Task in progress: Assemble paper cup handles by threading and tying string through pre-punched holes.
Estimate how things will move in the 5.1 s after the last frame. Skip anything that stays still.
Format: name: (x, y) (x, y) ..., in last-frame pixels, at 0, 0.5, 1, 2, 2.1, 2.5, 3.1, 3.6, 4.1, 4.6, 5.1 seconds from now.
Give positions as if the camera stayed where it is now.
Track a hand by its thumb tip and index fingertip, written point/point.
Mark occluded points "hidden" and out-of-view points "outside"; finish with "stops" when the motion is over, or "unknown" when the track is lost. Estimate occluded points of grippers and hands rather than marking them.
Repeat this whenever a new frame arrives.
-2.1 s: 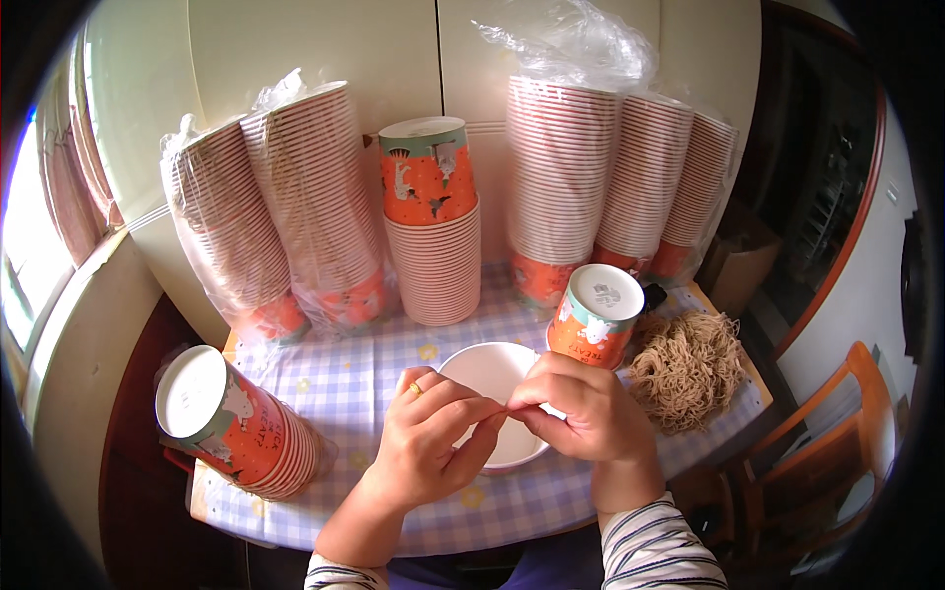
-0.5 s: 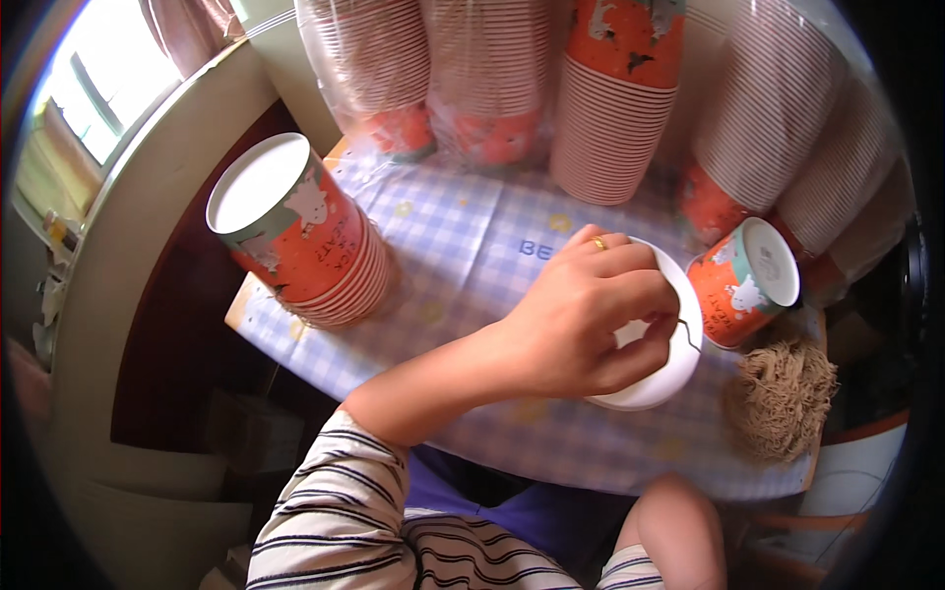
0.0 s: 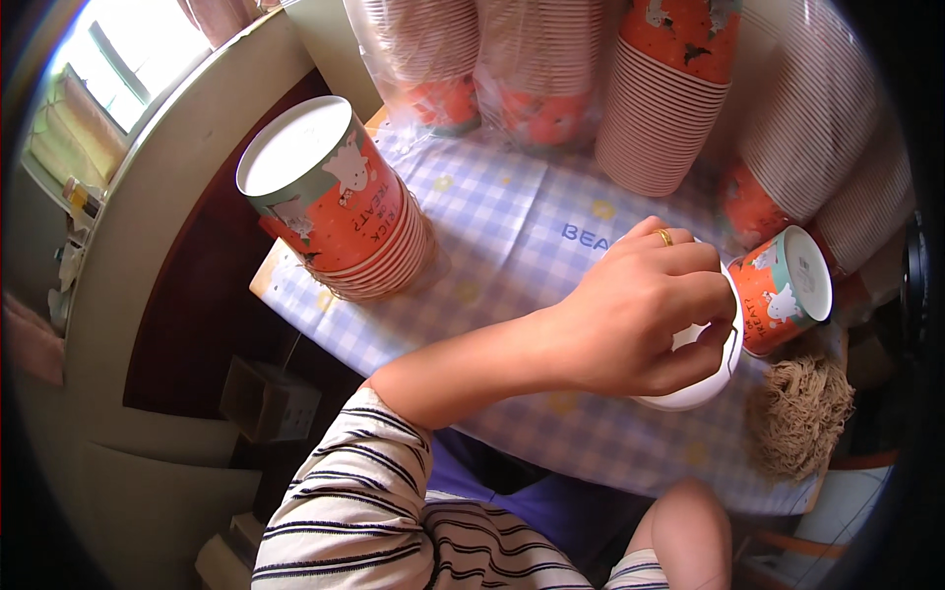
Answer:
orange printed paper cup with white interior: (678, 333) (678, 333) (678, 333) (678, 333) (678, 333) (678, 333) (678, 333) (678, 333) (678, 333) (656, 345) (648, 344)
length of tan twine: (731, 341) (731, 339) (733, 339) hidden hidden hidden (737, 326) (715, 310) (708, 263) (645, 283) (620, 266)
left hand: (700, 329)/(710, 325) (704, 329)/(715, 326) (708, 328)/(717, 327) (720, 361)/(723, 350) (721, 372)/(726, 364) (722, 352)/(719, 340) (710, 334)/(722, 319) (684, 315)/(700, 304) (664, 238)/(667, 213) (594, 268)/(610, 267) (603, 253)/(612, 254)

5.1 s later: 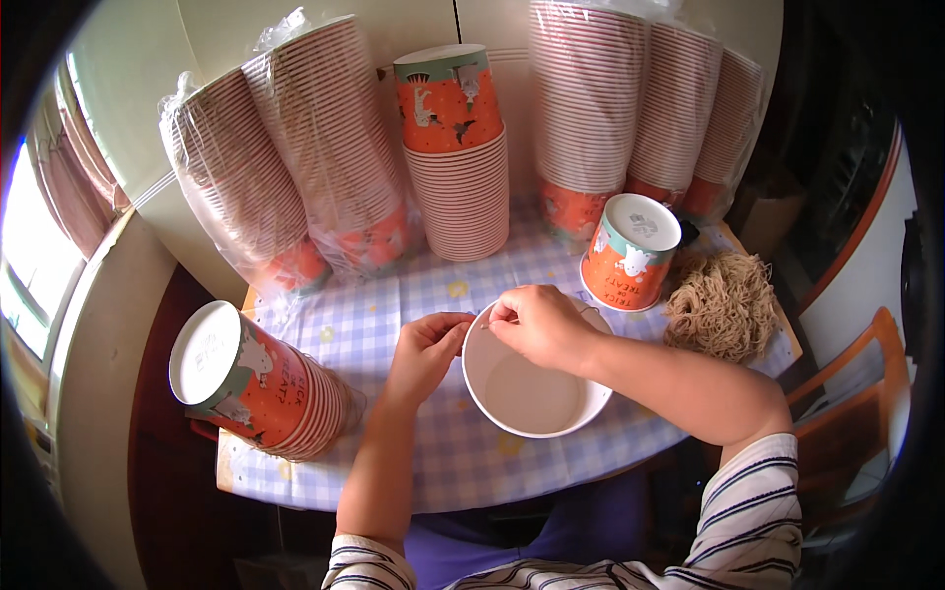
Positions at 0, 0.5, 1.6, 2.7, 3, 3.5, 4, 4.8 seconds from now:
orange printed paper cup with white interior: (536, 366) (536, 367) (529, 373) (530, 291) (521, 291) stops
length of tan twine: (484, 326) (484, 326) (484, 389) (522, 408) (523, 410) (530, 410) (497, 401) (497, 360)
left hand: (467, 325)/(475, 321) (468, 327)/(477, 323) (433, 359)/(440, 368) (494, 377)/(500, 378) (500, 380)/(502, 374) (495, 380)/(494, 368) (493, 376)/(497, 344) (494, 370)/(493, 353)
right hand: (495, 324)/(501, 326) (494, 321)/(503, 324) (493, 492)/(509, 476) (500, 372)/(504, 366) (501, 371)/(507, 368) (509, 369)/(514, 363) (502, 381)/(507, 378) (449, 490)/(444, 456)

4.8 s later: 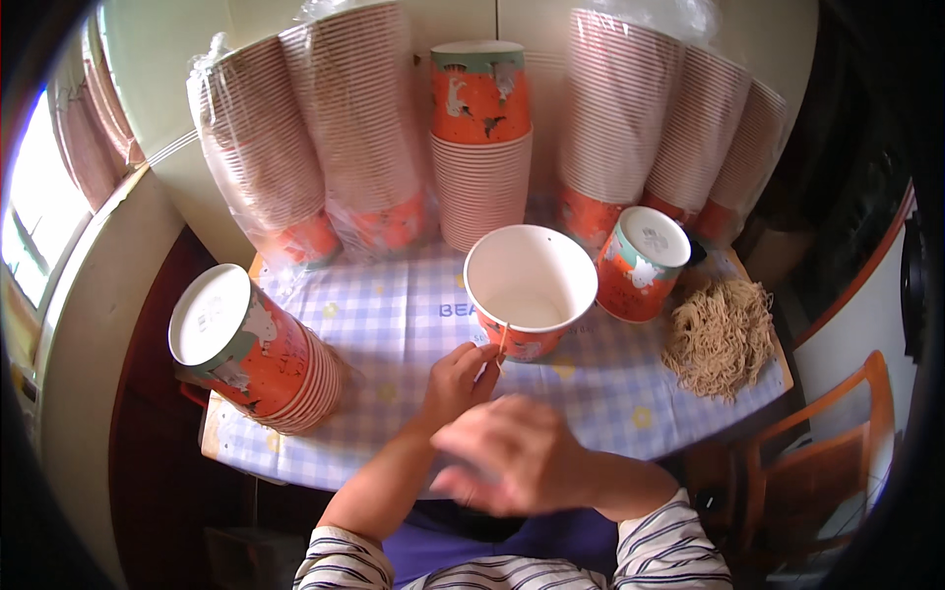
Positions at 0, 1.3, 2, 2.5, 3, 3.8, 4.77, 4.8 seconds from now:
length of tan twine: (499, 354) (490, 412) (500, 377) (497, 359) stops
right hand: (444, 476)/(444, 440) outside (516, 360)/(516, 353) (516, 359)/(517, 352) (510, 362)/(511, 350) (509, 357)/(513, 350) (504, 352)/(504, 347) (504, 352)/(504, 347)

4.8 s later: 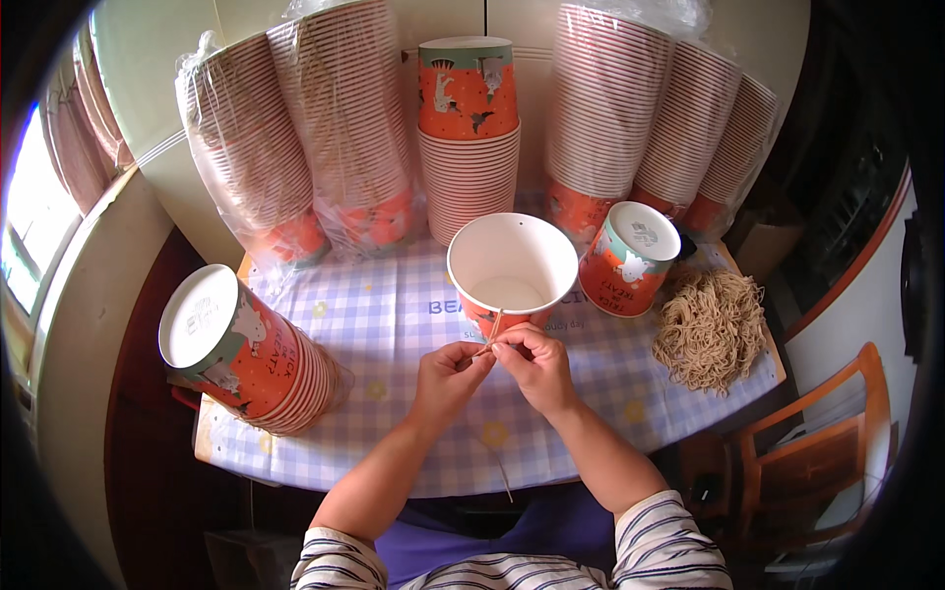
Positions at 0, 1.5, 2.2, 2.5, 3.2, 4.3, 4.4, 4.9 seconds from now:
left hand: (492, 353)/(491, 354) (489, 356)/(485, 342) (486, 356)/(485, 352) (481, 354)/(479, 352) (489, 351)/(481, 329) (480, 347)/(479, 344) stops

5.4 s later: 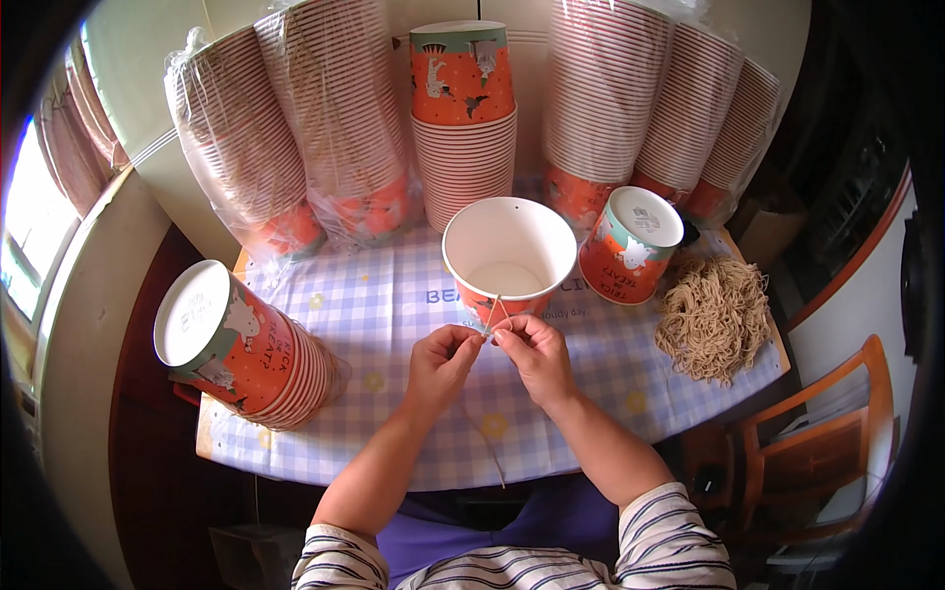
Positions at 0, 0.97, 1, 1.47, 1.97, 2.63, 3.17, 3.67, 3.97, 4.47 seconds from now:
length of tan twine: (486, 336) (486, 335) (486, 335) (484, 335) (485, 336) (488, 340) (487, 343) (483, 346) (483, 346) (500, 365)
left hand: (477, 337)/(482, 340) (479, 340)/(476, 336) (478, 340)/(477, 336) (476, 338)/(476, 341) (477, 340)/(476, 344) (482, 346)/(481, 349) (480, 350)/(482, 350) (483, 355)/(480, 359) (485, 356)/(480, 362) (497, 383)/(494, 386)

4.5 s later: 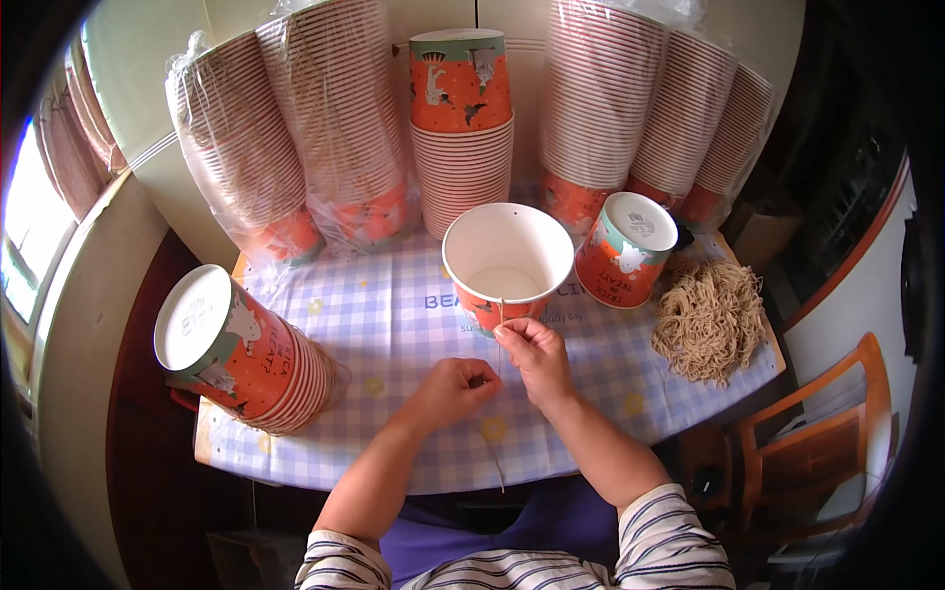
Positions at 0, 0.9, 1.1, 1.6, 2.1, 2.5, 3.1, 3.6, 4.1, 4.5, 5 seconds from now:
orange printed paper cup with white interior: (508, 267) (504, 265) (504, 264) (502, 264) (503, 263) (503, 263) (542, 263) stops
length of tan twine: (499, 369) (503, 381) (504, 380) (504, 380) (502, 379) (502, 380) (602, 316) (515, 352) (508, 342) (528, 365) (551, 348)
left hand: (495, 387)/(493, 390) (504, 408)/(502, 408) (506, 407)/(503, 408) (507, 409)/(504, 410) (505, 408)/(503, 409) (502, 411)/(501, 409) (441, 356)/(450, 369) (456, 342)/(478, 379) (464, 368)/(474, 384) (475, 389)/(477, 398) (472, 379)/(477, 390)
right hand: (499, 330)/(497, 331) (504, 302)/(500, 308) (505, 299)/(501, 310) (504, 300)/(500, 310) (507, 303)/(500, 314) (524, 307)/(513, 315) (620, 297)/(637, 295) (488, 367)/(487, 362) (520, 330)/(523, 334) (495, 385)/(480, 340) (482, 382)/(476, 372)

